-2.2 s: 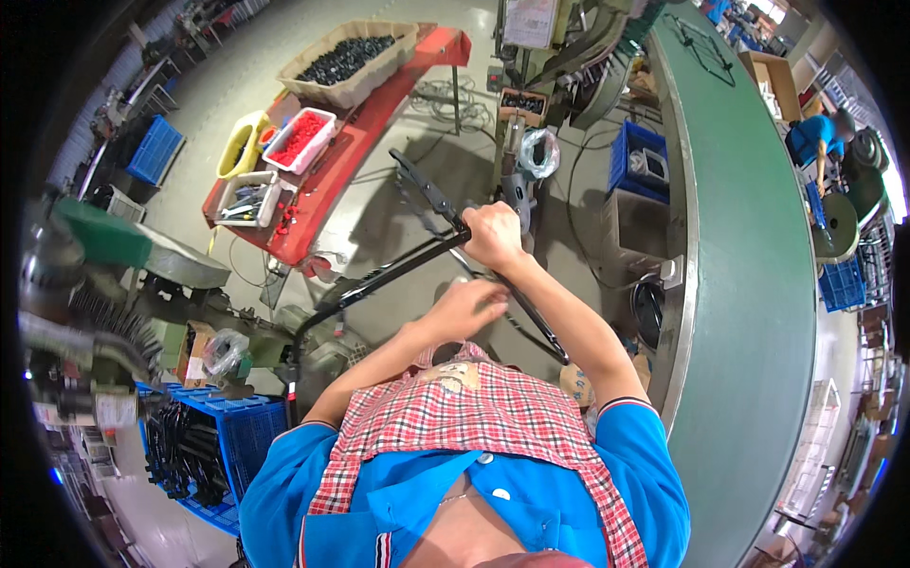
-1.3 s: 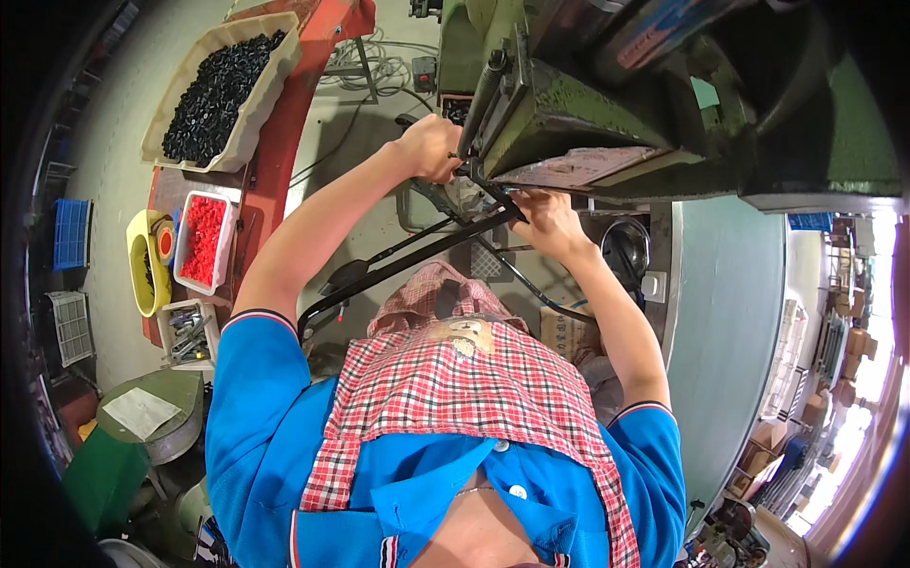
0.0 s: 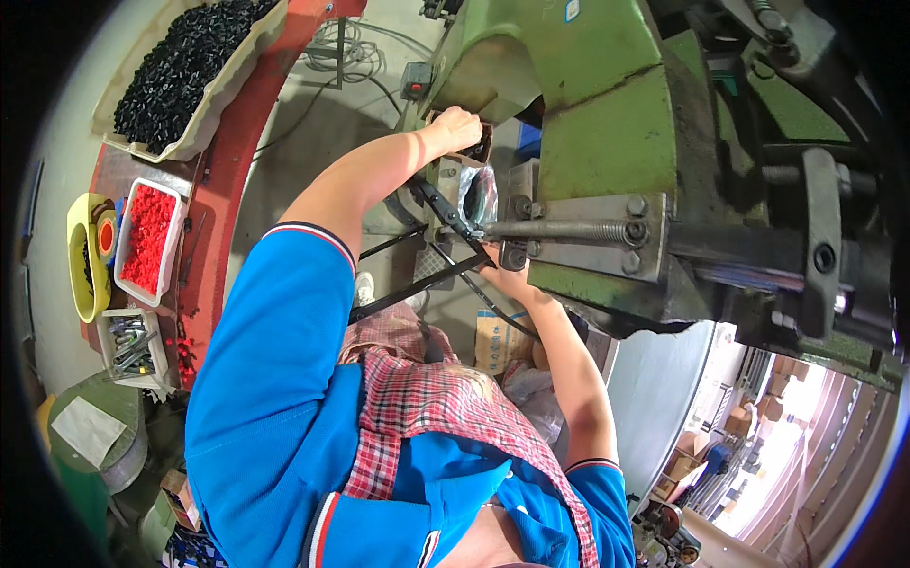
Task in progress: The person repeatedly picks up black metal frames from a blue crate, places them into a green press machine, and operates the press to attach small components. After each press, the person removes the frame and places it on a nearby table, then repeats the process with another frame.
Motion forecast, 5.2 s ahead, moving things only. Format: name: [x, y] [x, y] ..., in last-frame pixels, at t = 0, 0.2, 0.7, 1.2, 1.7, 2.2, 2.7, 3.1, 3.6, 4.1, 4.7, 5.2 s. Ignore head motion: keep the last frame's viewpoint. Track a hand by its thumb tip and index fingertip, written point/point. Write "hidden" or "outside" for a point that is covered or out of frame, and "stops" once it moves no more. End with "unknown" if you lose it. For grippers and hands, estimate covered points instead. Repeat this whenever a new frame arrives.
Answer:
black folding tube frame assembly: [452, 256] [442, 261] [453, 258] [450, 257] [448, 239] [444, 234] [444, 239] [445, 241] [446, 243] [519, 361] [699, 325] [699, 325]
left hand: [467, 134]/[466, 132] [476, 134]/[477, 128] [471, 244]/[468, 226] [428, 245]/[469, 221] [438, 229]/[471, 220] [438, 232]/[470, 219] [378, 253]/[366, 245] [384, 259]/[366, 253] [382, 257]/[363, 252] [449, 355]/[431, 338] [607, 353]/[630, 344] [337, 351]/[334, 342]
right hand: [483, 274]/[487, 239] [500, 259]/[497, 241] [474, 255]/[480, 235] [475, 254]/[485, 230] [492, 240]/[490, 219] [484, 236]/[488, 213] [501, 303]/[507, 291] [506, 302]/[511, 291] [508, 306]/[513, 293] [566, 433]/[583, 414] [644, 354]/[651, 344] [483, 211]/[480, 204]

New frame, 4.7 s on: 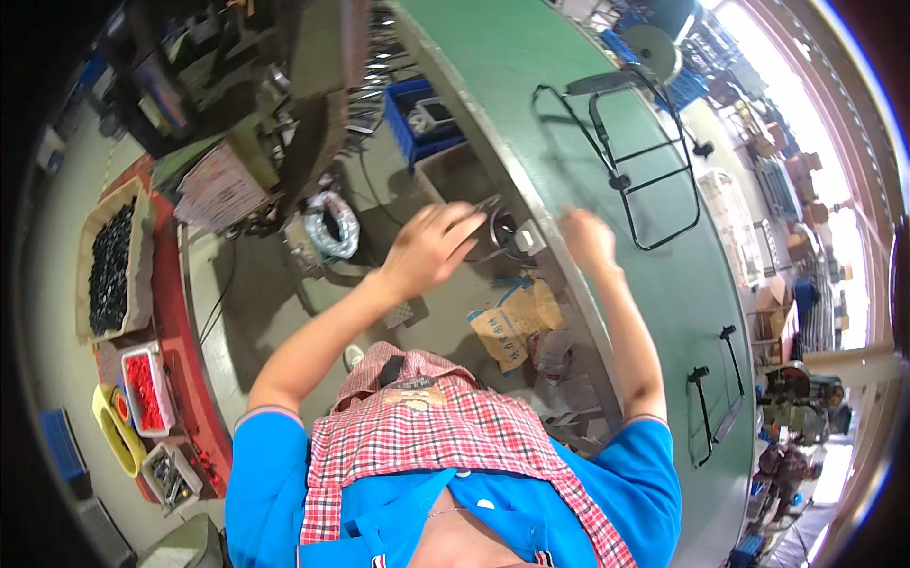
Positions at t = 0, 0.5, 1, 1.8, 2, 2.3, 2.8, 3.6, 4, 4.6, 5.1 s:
black U-shaped handle with plastic hinge ends: [717, 398] [717, 398] [717, 398] [717, 398] [717, 398] [717, 398] [717, 398] [717, 398] [717, 398] [697, 249] [731, 532]
left hand: [465, 247]/[475, 220] [297, 405]/[295, 399] [296, 397]/[292, 390] [316, 361]/[316, 357] [317, 367]/[316, 365] [322, 370]/[316, 360] [266, 376]/[261, 377] outside [302, 520]/[296, 519] [403, 432]/[396, 433] [486, 427]/[482, 427]
right hand: [564, 226]/[567, 213] [363, 231]/[359, 228] [371, 231]/[369, 228] [318, 234]/[327, 244] [311, 236]/[323, 244] [304, 241]/[316, 250] [276, 335]/[281, 363] [299, 358]/[302, 373] [381, 331]/[379, 345] [672, 273]/[678, 274] [625, 209]/[633, 203]

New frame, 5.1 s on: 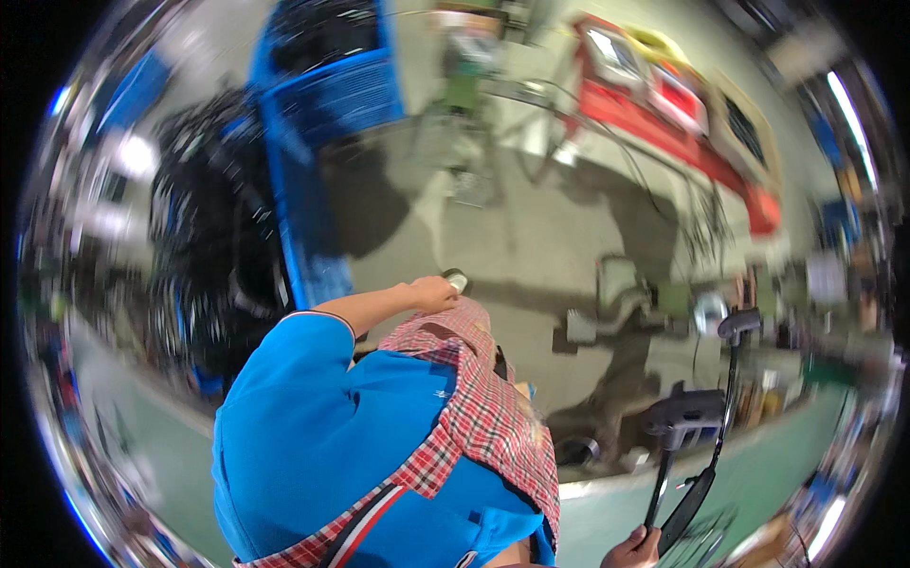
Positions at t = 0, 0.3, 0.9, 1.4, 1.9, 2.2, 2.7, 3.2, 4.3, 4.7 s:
black U-shaped handle with plastic hinge ends: [694, 440] [477, 180] [269, 121] [269, 127] [274, 130] [293, 136] [311, 149] [319, 166] [376, 109] [369, 71]
black tube frame with crossbars: hidden hidden [287, 263] [300, 268] [264, 257] [238, 255] [223, 252] [217, 267] [382, 191] [405, 197]
left hand: [453, 304]/[451, 302] [348, 246]/[350, 238] [259, 252]/[264, 261] [301, 320]/[292, 309] [259, 308]/[273, 313] [241, 311]/[260, 315] [207, 293]/[227, 305] [187, 309]/[210, 325] [327, 144]/[305, 165] [391, 183]/[385, 186]
right hand: [639, 527]/[631, 539] [640, 283]/[643, 310] [436, 152]/[449, 173] [433, 156]/[446, 173] [434, 162]/[452, 177] [452, 170]/[470, 187] [461, 174]/[475, 196] [454, 177]/[471, 196] [445, 190]/[442, 189] [442, 159]/[431, 168]

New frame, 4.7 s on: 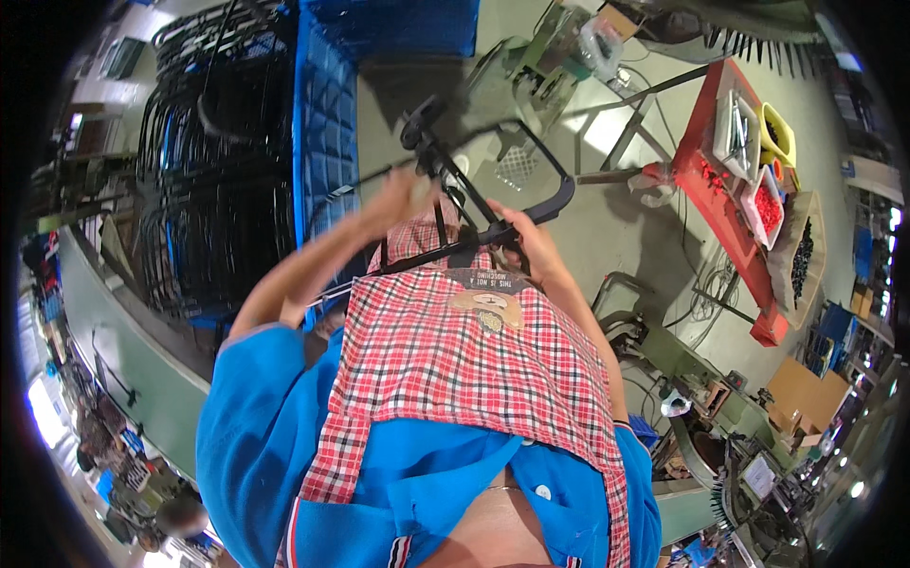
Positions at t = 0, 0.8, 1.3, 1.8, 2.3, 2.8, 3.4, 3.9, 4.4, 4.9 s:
black U-shaped handle with plastic hinge ends: [469, 192] [550, 142] [563, 134] [577, 141] [524, 79] [558, 57] [557, 65] [568, 79] [570, 78] [562, 86]
black tube frame with crossbars: [448, 206] [439, 69] [480, 40] [422, 48] [465, 87] [477, 60] [469, 73] [501, 91] [540, 86] [515, 67]
left hand: [436, 191]/[427, 181] [445, 51]/[420, 56] [487, 21]/[459, 23] [394, 29]/[369, 46] [466, 68]/[455, 70] [543, 46]/[536, 48] [548, 67]/[534, 66] [598, 22]/[595, 18] [624, 34]/[630, 32] [582, 56]/[585, 47]
right hand: [509, 208]/[491, 202] [567, 160]/[566, 153] [602, 170]/[600, 162] [609, 180]/[609, 172] [565, 125]/[571, 102] [575, 86]/[608, 56] [575, 93]/[591, 68] [592, 108]/[601, 78] [583, 102]/[599, 73] [574, 96]/[585, 91]

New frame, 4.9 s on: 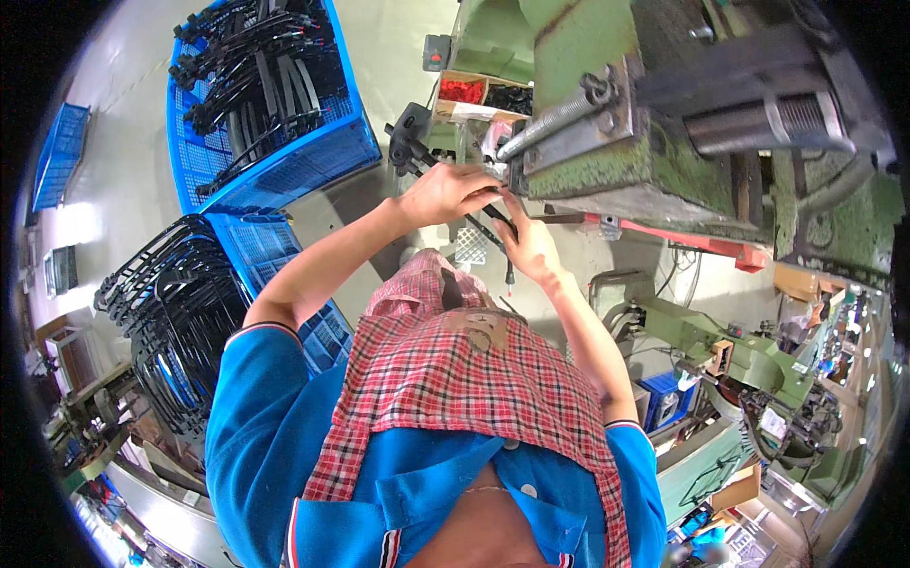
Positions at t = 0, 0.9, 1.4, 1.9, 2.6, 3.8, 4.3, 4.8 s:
black U-shaped handle with plastic hinge ends: [483, 216] [499, 213] [510, 215] [506, 208] [508, 208] [521, 208] [513, 210] [515, 223]
black tube frame with crossbars: [434, 213] [415, 230] [422, 211] [425, 209] [433, 210] [419, 206] [427, 228] [431, 227]
left hand: [492, 202]/[492, 188] [466, 188]/[463, 168] [484, 184]/[482, 168] [404, 209]/[401, 202] [404, 217]/[404, 214] [411, 206]/[411, 204] [440, 128]/[436, 124] [466, 99]/[471, 100]
right hand: [498, 224]/[505, 207] [513, 230]/[521, 234] [529, 230]/[534, 241] [523, 233]/[530, 250] [521, 243]/[528, 255] [530, 234]/[533, 250] [534, 242]/[543, 257] [530, 246]/[539, 261]

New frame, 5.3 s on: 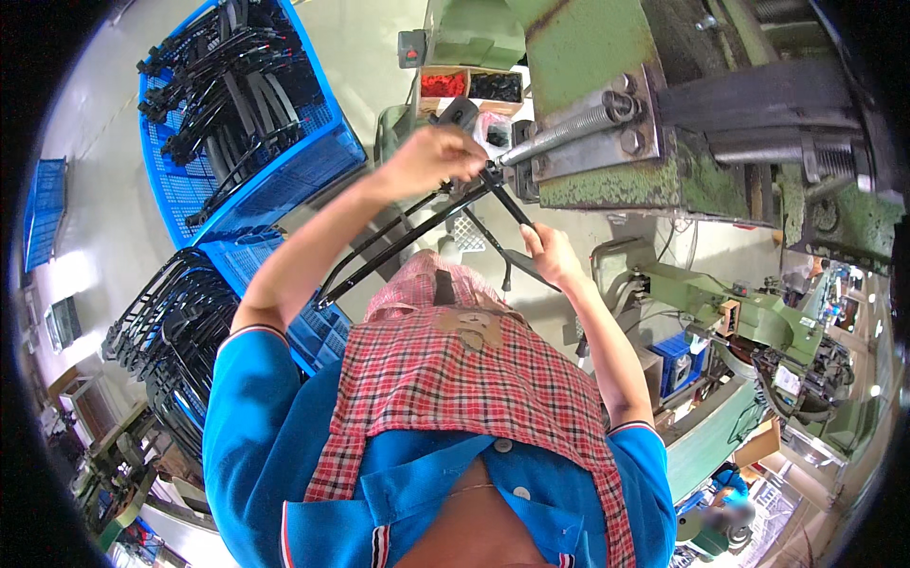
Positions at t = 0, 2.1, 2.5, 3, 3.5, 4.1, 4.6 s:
black U-shaped handle with plastic hinge ends: [509, 213] [482, 265] [682, 352] [742, 298] [680, 351] [714, 312] [709, 316]
black tube frame with crossbars: [405, 239] [448, 257] [577, 317] [639, 389] [675, 373] [713, 350] [714, 354]
left hand: [475, 156]/[480, 150] [393, 287]/[392, 274] [546, 311]/[556, 297] [609, 335]/[604, 346] [703, 350]/[718, 353] [726, 326]/[733, 324] [727, 331]/[730, 328]
right hand: [525, 228]/[534, 243] [496, 300]/[502, 298] [664, 393]/[681, 391] [688, 409]/[718, 407] [678, 366]/[688, 361] [718, 362]/[722, 362] [713, 367]/[720, 363]

